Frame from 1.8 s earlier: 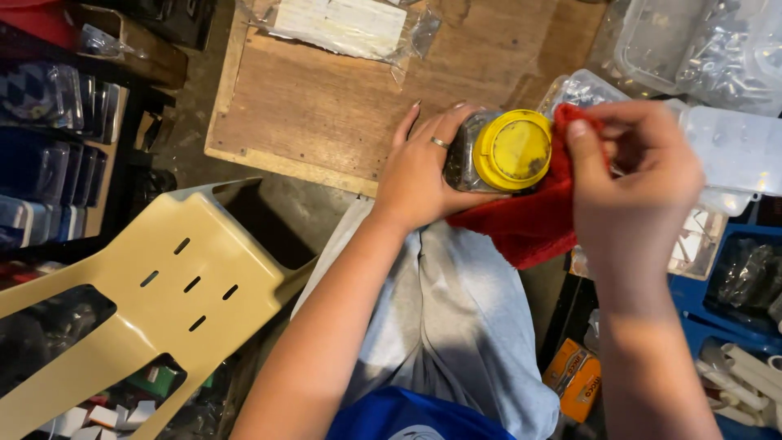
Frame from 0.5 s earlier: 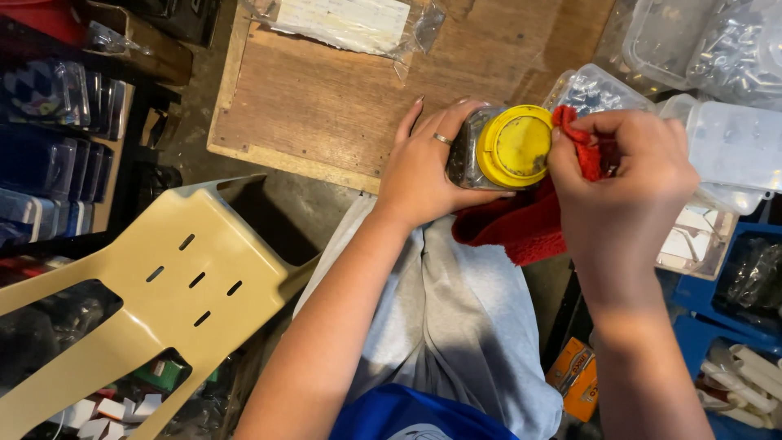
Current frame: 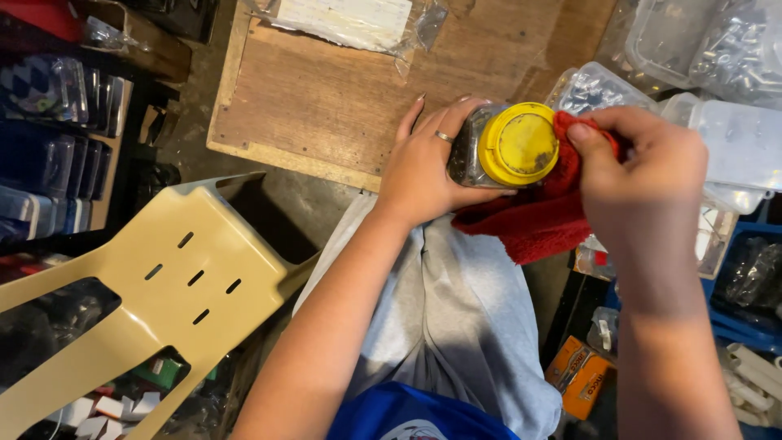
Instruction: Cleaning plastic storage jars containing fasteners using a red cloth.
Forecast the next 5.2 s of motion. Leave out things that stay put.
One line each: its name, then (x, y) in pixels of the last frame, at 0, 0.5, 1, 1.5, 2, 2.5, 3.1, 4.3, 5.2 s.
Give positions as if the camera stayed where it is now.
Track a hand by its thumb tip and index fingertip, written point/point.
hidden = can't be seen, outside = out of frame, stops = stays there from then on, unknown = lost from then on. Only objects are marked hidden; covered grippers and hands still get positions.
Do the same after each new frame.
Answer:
red cloth: (545, 210) (544, 210) (536, 215) (516, 219) (523, 221) (529, 221) (532, 227) (545, 219) (551, 217)
right hand: (585, 136)/(580, 130) (575, 119)/(576, 109) (575, 116)/(577, 111) (570, 114)/(571, 111) (572, 121)/(570, 116) (571, 134)/(571, 134) (565, 141)/(573, 137) (584, 146)/(584, 138) (595, 145)/(581, 138)

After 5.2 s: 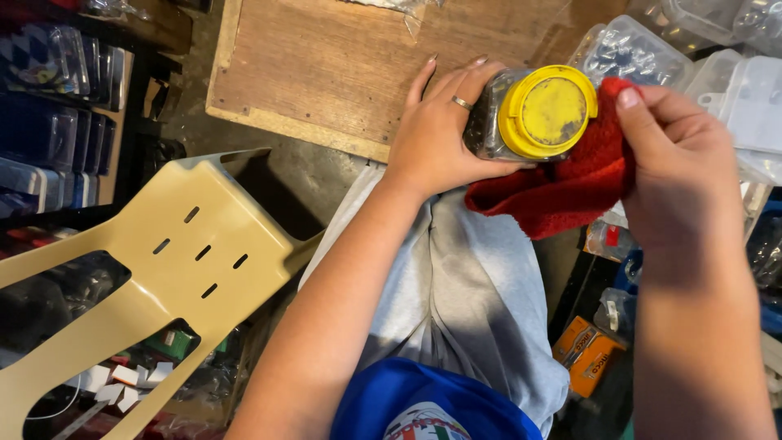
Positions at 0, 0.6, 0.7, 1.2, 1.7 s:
red cloth: (574, 183) (547, 193) (546, 192) stops
right hand: (628, 100)/(612, 94) (588, 128)/(592, 115) (588, 132)/(593, 124) (577, 81)/(571, 76) (581, 71)/(574, 72)

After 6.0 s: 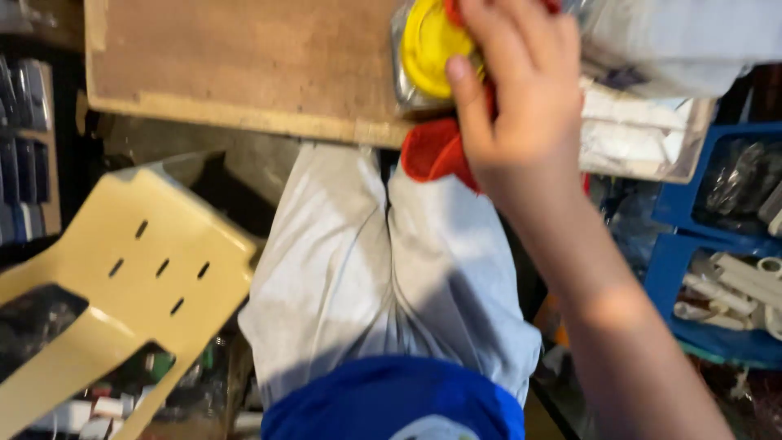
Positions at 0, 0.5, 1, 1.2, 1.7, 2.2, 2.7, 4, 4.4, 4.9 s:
clear plastic jar with yellow lid: (436, 49) (436, 49) (415, 53) (412, 56) (424, 60) (426, 61) (428, 58) (413, 68) (418, 62) (422, 63)
red cloth: (446, 147) (465, 123) (439, 127) (424, 134) (467, 127) (470, 118) (466, 126) (496, 63) (457, 135) (441, 150)
right hand: (456, 68)/(462, 1) (488, 54)/outside (455, 50)/outside (416, 47)/outside (482, 44)/outside (501, 57)/(456, 14) (474, 31)/outside (461, 103)/(460, 18) (448, 28)/outside (466, 84)/(469, 12)

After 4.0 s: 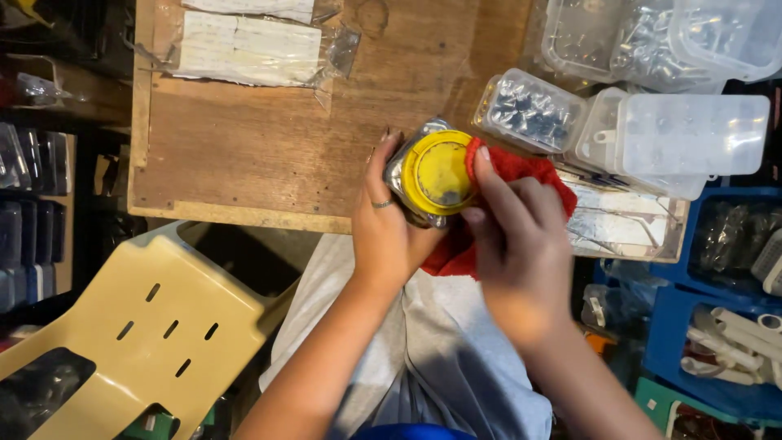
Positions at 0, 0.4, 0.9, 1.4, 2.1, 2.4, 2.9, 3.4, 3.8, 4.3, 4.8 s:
red cloth: (507, 186) (477, 243) (464, 257) (468, 248) (469, 265) (471, 268) (496, 256) (494, 249) (466, 262) (471, 265) (475, 278)
left hand: (454, 209)/(382, 137) (443, 210)/(390, 133) (454, 215)/(396, 137) (455, 210)/(393, 137) (455, 213)/(398, 140) (453, 213)/(399, 142) (454, 210)/(399, 144) (455, 211)/(399, 145) (450, 217)/(401, 146) (456, 214)/(401, 145) (439, 234)/(418, 140)
right hand: (478, 212)/(478, 153) (469, 162)/(456, 127) (485, 207)/(487, 158) (484, 223)/(483, 176) (493, 195)/(489, 153) (498, 213)/(489, 168) (505, 178)/(516, 133) (507, 166)/(514, 154) (485, 214)/(483, 187) (490, 228)/(484, 184) (490, 244)/(481, 197)

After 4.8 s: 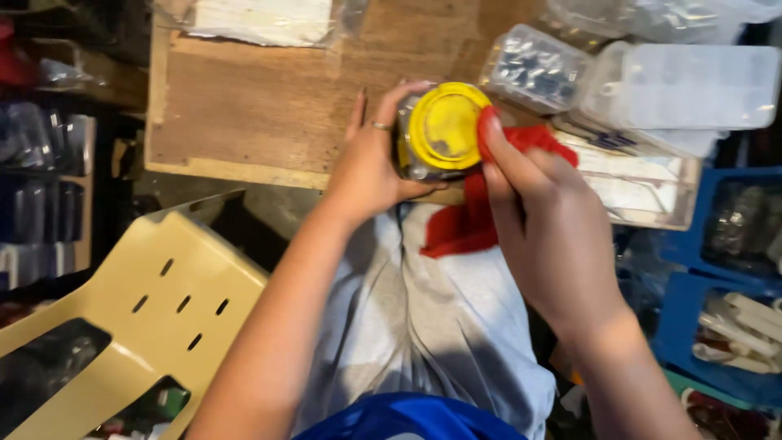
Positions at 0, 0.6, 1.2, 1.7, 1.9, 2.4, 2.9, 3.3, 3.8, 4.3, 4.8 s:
red cloth: (478, 208) (475, 197) (465, 196) (454, 207) (461, 212) (461, 200) (463, 205) (461, 205) (460, 212) (467, 194) (505, 185)
right hand: (493, 172)/(484, 124) (492, 181)/(491, 149) (483, 179)/(482, 147) (478, 164)/(474, 116) (475, 137)/(475, 96) (479, 166)/(474, 125) (480, 184)/(477, 138) (476, 183)/(479, 137) (480, 179)/(481, 127) (473, 193)/(479, 141) (559, 115)/(566, 98)

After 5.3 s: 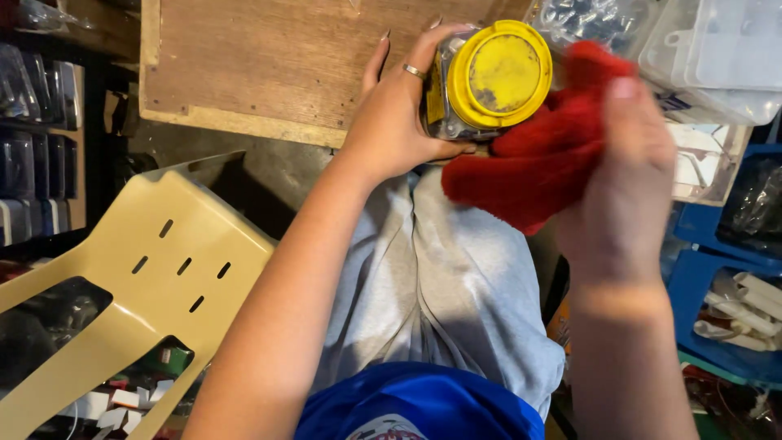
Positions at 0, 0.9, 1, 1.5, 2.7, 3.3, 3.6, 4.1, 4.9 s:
red cloth: (547, 153) (523, 156) (509, 162) (498, 171) (522, 175) (508, 178) (494, 180) (513, 169) (500, 174)
right hand: (602, 94)/(572, 62) (550, 66)/(566, 56) (534, 75)/(562, 70) (535, 95)/(545, 87) (547, 76)/(552, 55) (538, 133)/(547, 75) (528, 89)/(537, 51) (553, 82)/(559, 51) (535, 125)/(545, 98)

